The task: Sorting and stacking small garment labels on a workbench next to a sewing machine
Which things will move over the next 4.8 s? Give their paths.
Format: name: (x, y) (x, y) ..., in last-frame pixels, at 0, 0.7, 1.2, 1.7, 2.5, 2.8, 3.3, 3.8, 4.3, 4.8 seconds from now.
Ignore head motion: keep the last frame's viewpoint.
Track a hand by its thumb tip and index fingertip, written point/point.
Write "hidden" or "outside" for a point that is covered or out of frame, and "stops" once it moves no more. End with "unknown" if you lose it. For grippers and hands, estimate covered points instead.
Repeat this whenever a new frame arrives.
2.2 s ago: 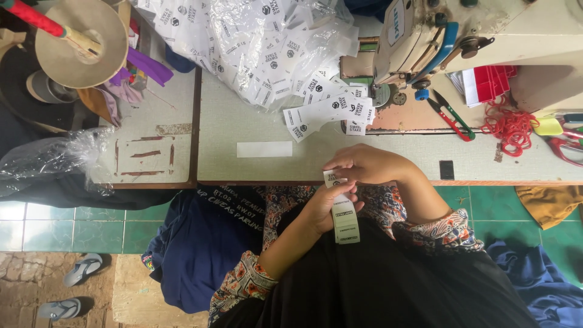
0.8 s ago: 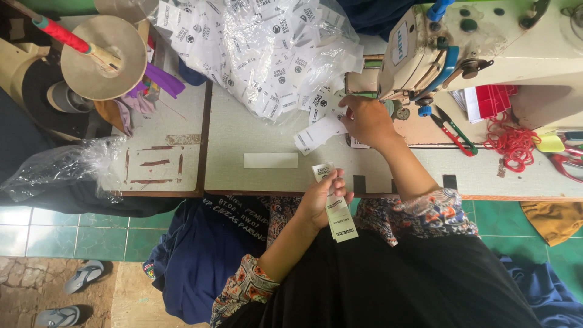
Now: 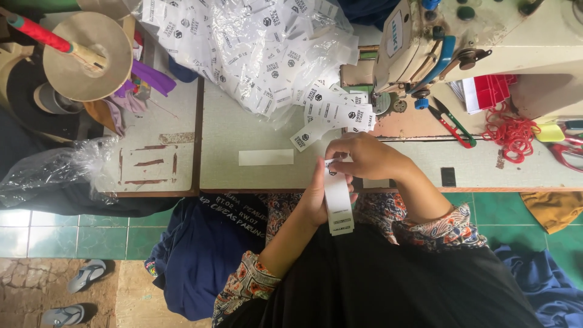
stack of white garment labels: (339, 200) (330, 194) (328, 190) (316, 181) (316, 180) (317, 183) (318, 184) (319, 184) (319, 184) (330, 190)
white printed label: (312, 133) (309, 133) (310, 123) (330, 159) hidden hidden hidden hidden hidden hidden
left hand: (320, 157)/(349, 170) (331, 165)/(340, 167) (325, 161)/(334, 163) (304, 150)/(315, 155) (301, 153)/(312, 154) (303, 157)/(315, 159) (305, 157)/(317, 159) (306, 156)/(318, 158) (307, 157)/(319, 160) (324, 158)/(329, 162)
right hand: (334, 164)/(326, 161) (309, 135)/(301, 130) (306, 123)/(305, 119) (318, 153)/(317, 136) (317, 157)/(326, 132) (370, 118)/(378, 110) (363, 119)/(369, 110) (364, 116)/(368, 106) (336, 113)/(332, 100) (317, 118)/(305, 102)

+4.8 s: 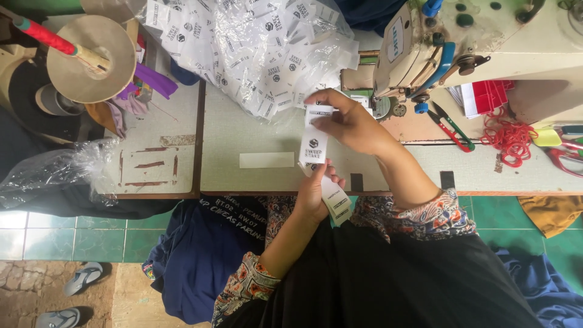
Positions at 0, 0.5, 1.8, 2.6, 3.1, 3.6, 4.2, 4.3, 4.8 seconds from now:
stack of white garment labels: (330, 192) (318, 183) (322, 187) (323, 188) (336, 196) (335, 196) (337, 202) (337, 202) (327, 200)
white printed label: (316, 135) (330, 153) hidden hidden hidden hidden hidden hidden hidden
white printed label: hidden hidden (369, 123) (360, 137) (333, 184) hidden hidden hidden hidden
left hand: (324, 161)/(329, 165) (321, 154)/(321, 156) (322, 160)/(326, 160) (310, 156)/(326, 161) (336, 167)/(352, 174) (343, 172)/(348, 172) (340, 172)/(347, 175) (337, 170)/(345, 170) (317, 162)/(332, 165)
right hand: (318, 121)/(307, 105) (322, 159)/(319, 135) (369, 124)/(366, 117) (352, 130)/(344, 135) (338, 169)/(314, 161) (321, 158)/(322, 164) (326, 160)/(318, 163) (329, 134)/(323, 136) (322, 103)/(327, 93)

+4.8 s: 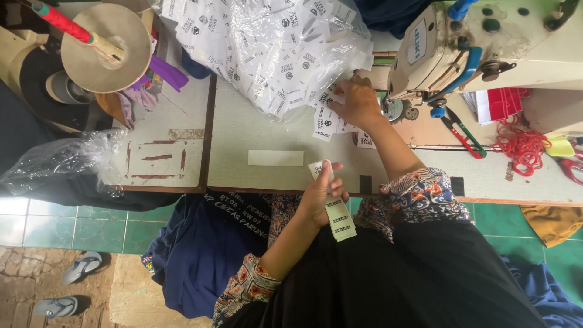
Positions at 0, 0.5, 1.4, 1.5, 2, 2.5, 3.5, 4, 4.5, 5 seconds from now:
white printed label: hidden (335, 103) (328, 184) (329, 186) hidden hidden hidden hidden hidden hidden
white printed label: hidden hidden hidden hidden hidden (357, 137) (340, 189) hidden hidden hidden
left hand: (326, 162)/(341, 167) (311, 157)/(331, 161) (290, 152)/(336, 153) (306, 158)/(336, 160) (317, 160)/(336, 165) (318, 158)/(340, 163) (348, 171)/(354, 181) (344, 171)/(354, 180) (340, 168)/(353, 173) (340, 167)/(352, 171)
right hand: (334, 103)/(339, 93) (334, 102)/(335, 100) (329, 167)/(328, 159) (329, 168)/(327, 156) (376, 128)/(380, 118) (371, 137)/(369, 132) (340, 171)/(331, 165) (342, 167)/(331, 164) (354, 122)/(354, 109) (353, 121)/(350, 115)

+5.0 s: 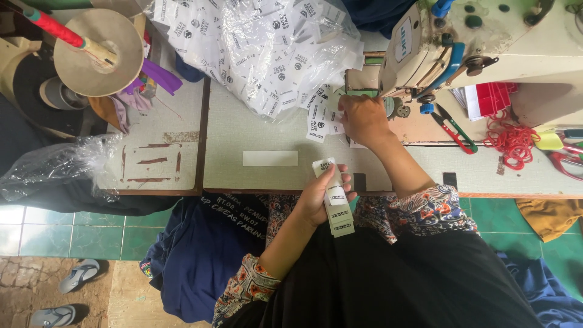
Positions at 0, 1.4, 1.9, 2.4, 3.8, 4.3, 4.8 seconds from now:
stack of white garment labels: (335, 198) (329, 189) (324, 186) (337, 197) (335, 199) (335, 197) (338, 202)
white printed label: hidden (330, 149) (322, 183) hidden hidden hidden hidden
white printed label: (349, 120) (349, 120) (349, 120) (349, 120) (341, 117) (367, 195) (337, 192)
left hand: (335, 164)/(347, 168) (310, 161)/(325, 160) (322, 160)/(323, 156) (341, 172)/(344, 174) (336, 170)/(342, 170) (320, 159)/(342, 168) (313, 160)/(351, 170)
right hand: (346, 119)/(344, 112) (343, 166)/(336, 149) (330, 200)/(332, 177) (333, 158)/(327, 147) (356, 125)/(358, 111) (376, 168)/(358, 173) (336, 171)/(312, 155)

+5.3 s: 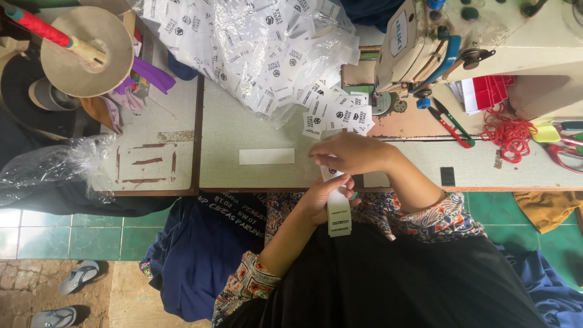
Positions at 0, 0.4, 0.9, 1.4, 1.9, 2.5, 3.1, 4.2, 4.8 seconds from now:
white printed label: (349, 117) (349, 117) (345, 114) (360, 208) (333, 186) hidden hidden hidden hidden
white printed label: hidden hidden hidden hidden (348, 114) (348, 114) (348, 112) (332, 185) hidden
left hand: (349, 176)/(354, 174) (342, 172)/(348, 176) (336, 167)/(341, 171) (313, 158)/(342, 168) (333, 164)/(350, 174) (337, 167)/(349, 170) (335, 166)/(350, 167) (328, 163)/(348, 174) (332, 164)/(343, 172)
right hand: (318, 157)/(308, 158) (327, 166)/(309, 167) (346, 115)/(356, 110) (364, 178)/(360, 189) (331, 163)/(316, 156) (355, 130)/(350, 126) (363, 120)/(365, 108) (336, 166)/(325, 158) (337, 125)/(334, 116)

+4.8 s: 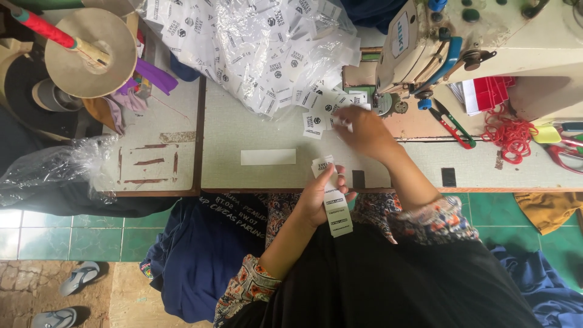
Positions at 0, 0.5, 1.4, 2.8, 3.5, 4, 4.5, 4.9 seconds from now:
white printed label: hidden (338, 108) (334, 171) hidden hidden hidden hidden hidden
white printed label: hidden hidden (353, 115) (351, 116) (343, 190) (341, 187) hidden hidden
left hand: (332, 165)/(343, 172) (328, 162)/(338, 171) (343, 173)/(353, 175) (337, 170)/(345, 171) (317, 157)/(355, 172) (352, 182)/(360, 177) (343, 176)/(353, 178) (337, 171)/(348, 172)
right hand: (337, 126)/(334, 117) (337, 110)/(337, 106) (328, 152)/(319, 144) (356, 119)/(350, 107) (346, 177)/(320, 166) (338, 175)/(324, 160) (330, 169)/(326, 174) (335, 127)/(332, 110)

